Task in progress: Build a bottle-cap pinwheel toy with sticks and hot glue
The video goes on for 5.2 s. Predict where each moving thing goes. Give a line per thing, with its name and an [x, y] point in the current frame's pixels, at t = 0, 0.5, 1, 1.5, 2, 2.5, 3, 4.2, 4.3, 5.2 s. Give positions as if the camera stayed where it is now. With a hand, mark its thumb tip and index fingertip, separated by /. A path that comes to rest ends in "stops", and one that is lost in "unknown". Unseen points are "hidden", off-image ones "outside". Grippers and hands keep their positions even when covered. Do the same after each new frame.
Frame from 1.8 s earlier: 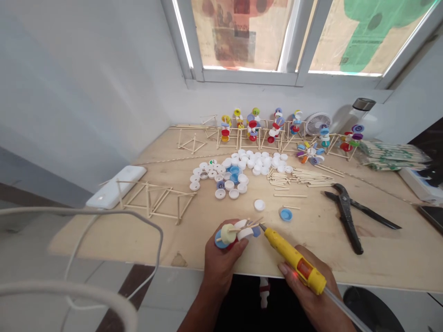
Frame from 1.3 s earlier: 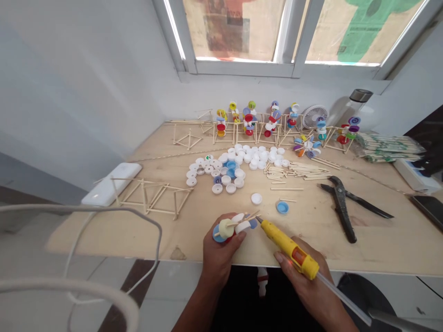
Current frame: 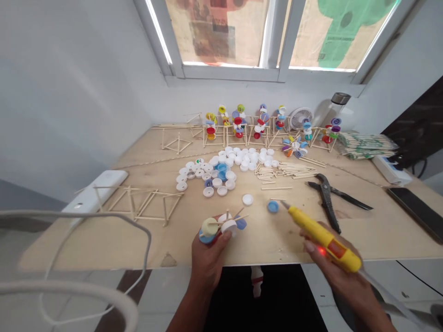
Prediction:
bottle-cap pinwheel: [221, 228] [221, 226] [220, 226] [221, 225] [221, 226] [221, 225] [227, 220] [231, 223] [232, 225] [236, 228]
yellow hot glue gun: [327, 242] [351, 206] [344, 202] [342, 205] [347, 209] stops
blue bottle cap: [273, 207] [273, 207] [273, 207] [273, 207] [273, 205] [262, 204] [262, 204] [269, 211] [267, 216] [259, 222]
left hand: [230, 232]/[222, 217] [229, 230]/[224, 220] [229, 230]/[223, 218] [229, 229]/[224, 219] [228, 229]/[223, 220] [228, 229]/[223, 218] [234, 223]/[228, 214] [238, 229]/[231, 216] [239, 229]/[232, 216] [242, 233]/[236, 218]
right hand: [299, 244]/[300, 241] [355, 210]/[350, 202] [352, 208]/[343, 198] [328, 213]/[326, 202] [275, 212]/[273, 204] [285, 200]/[281, 195] [282, 200]/[281, 202] [268, 217]/[265, 207] [270, 222]/[263, 210] [259, 230]/[251, 215]

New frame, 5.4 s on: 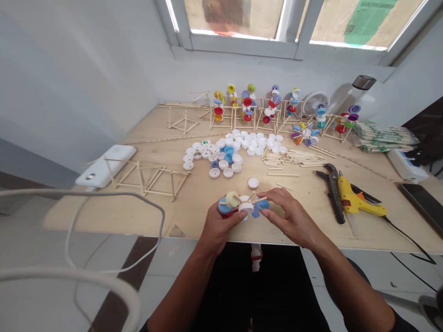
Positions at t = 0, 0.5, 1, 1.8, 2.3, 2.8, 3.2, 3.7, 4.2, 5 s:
bottle-cap pinwheel: [240, 207] [242, 208] [248, 213] [249, 212] [244, 206] [232, 201] [229, 202] [222, 195] [218, 197] [219, 193]
blue bottle cap: [263, 204] [263, 205] [265, 216] hidden hidden [245, 212] [242, 214] [236, 205] [233, 207] [236, 200]
white bottle cap: [253, 183] [253, 183] [253, 183] [253, 183] [253, 183] [253, 183] [255, 187] [261, 197] stops
white bottle cap: [237, 167] [237, 167] [237, 167] [237, 167] [237, 167] [237, 167] [237, 167] [237, 167] [236, 167] [252, 180]
left hand: [247, 212]/[241, 200] [248, 213]/[243, 201] [252, 219]/[249, 205] [254, 221]/[253, 204] [250, 210]/[253, 198] [235, 201]/[234, 195] [229, 199]/[230, 196] [223, 195]/[223, 189] [217, 195]/[218, 192] [220, 193]/[219, 188]
right hand: [262, 212]/[255, 199] [261, 213]/[255, 201] [266, 216]/[262, 198] [257, 213]/[256, 197] [251, 211]/[252, 195] [262, 190]/[260, 182] [256, 192]/[256, 190] [261, 192]/[258, 184] [240, 170]/[236, 169] [255, 181]/[253, 181]

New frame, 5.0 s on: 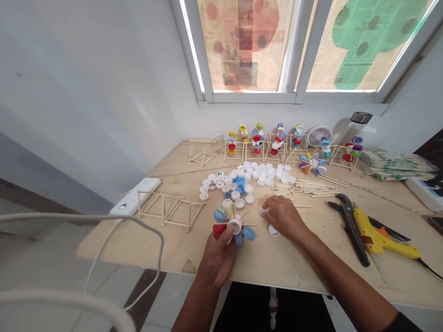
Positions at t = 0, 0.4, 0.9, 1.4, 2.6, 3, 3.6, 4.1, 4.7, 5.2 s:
white bottle cap: [248, 188] [248, 188] [250, 191] hidden [250, 200] stops
left hand: [234, 226]/[233, 220] [234, 225]/[232, 218] [231, 226]/[230, 219] [229, 226]/[229, 220] [229, 226]/[228, 220] [228, 226]/[228, 219] [226, 225]/[226, 219] [226, 225]/[227, 218] [232, 227]/[231, 219] [242, 231]/[239, 225]
right hand: [266, 212]/[264, 212] [269, 208]/[265, 208] [246, 192]/[246, 192] [239, 188]/[240, 190] [261, 196]/[260, 196] [243, 193]/[246, 187] [242, 182]/[242, 180] [255, 183]/[254, 185] [263, 208]/[260, 203] [282, 234]/[278, 221]

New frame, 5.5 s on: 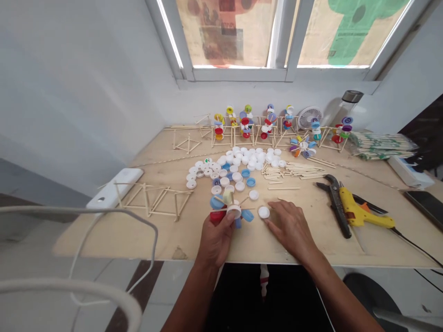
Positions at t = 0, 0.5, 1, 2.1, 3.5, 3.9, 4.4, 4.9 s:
yellow hot glue gun: [359, 211] [359, 211] [354, 208] [337, 228] [275, 240] stops
left hand: [235, 213]/[231, 207] [236, 216]/[231, 210] [235, 216]/[230, 209] [232, 217]/[228, 208] [239, 220]/[231, 208] stops
right hand: [269, 219]/[267, 206] [292, 209]/[288, 201] [356, 209]/[355, 199] [323, 238]/[319, 221] [269, 245]/[275, 252] [269, 246]/[274, 253] [270, 244]/[275, 253] [273, 243]/[275, 248]

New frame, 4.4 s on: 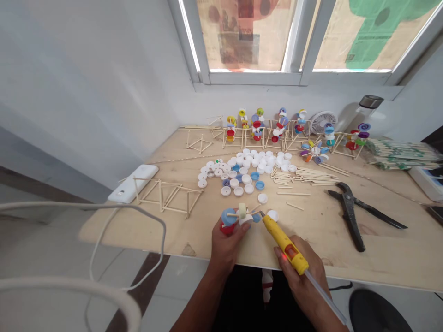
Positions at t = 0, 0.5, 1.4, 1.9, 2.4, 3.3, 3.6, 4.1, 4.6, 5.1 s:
yellow hot glue gun: [286, 245] [285, 244] [369, 228] [370, 213] [367, 216] [371, 220] stops
blue bottle cap: [257, 218] [256, 219] [255, 220] [255, 219] [253, 219] [253, 222] [254, 223] [256, 224] stops
white bottle cap: [272, 215] [272, 215] [272, 215] [272, 215] [272, 215] [274, 214] [271, 217] [263, 216] [264, 218] [264, 220]
left hand: [248, 224]/[240, 210] [248, 223]/[239, 210] [245, 222]/[241, 211] [244, 222]/[241, 212] [242, 221]/[239, 212] [241, 222]/[239, 213] [243, 223]/[240, 214] [246, 225]/[243, 214] [248, 226]/[244, 215] [248, 227]/[246, 218]
right hand: [279, 250]/[283, 259] [281, 249]/[283, 254] [359, 233]/[361, 222] [375, 223]/[371, 213] [380, 227]/[378, 210] [273, 218]/[271, 214] [272, 226]/[267, 209] [262, 224]/[257, 209] [263, 225]/[257, 212] [264, 228]/[258, 211]

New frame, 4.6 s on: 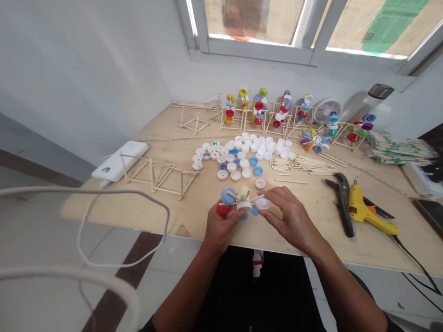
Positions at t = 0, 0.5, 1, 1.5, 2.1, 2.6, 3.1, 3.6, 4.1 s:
bottle-cap pinwheel: [242, 204] [242, 205] [253, 217] [248, 217] [238, 208] [237, 206] [241, 204] [243, 203] [243, 200]
blue bottle cap: [255, 210] [255, 212] [261, 232] [253, 233] [244, 220] [245, 218] [249, 216] [252, 215] [252, 213]
white bottle cap: [263, 203] [263, 205] hidden hidden [256, 215] [258, 211] [262, 208] stops
white bottle cap: [260, 184] [260, 184] [260, 184] [260, 184] [260, 184] [261, 184] [273, 190] [275, 193] [269, 197]
left hand: [246, 210]/[241, 199] [246, 211]/[244, 202] [258, 226]/[254, 206] [250, 227]/[253, 213] [239, 211]/[240, 205] [239, 210]/[239, 202] [245, 207]/[242, 198] [248, 205]/[244, 198] [246, 204]/[243, 196]
right hand: [261, 210]/[256, 197] [263, 213]/[257, 196] [256, 223]/[258, 216] [251, 219]/[252, 213] [270, 191]/[268, 186] [261, 187]/[262, 183] [274, 196]/[270, 190] [275, 200]/[270, 193] [274, 203]/[271, 192]

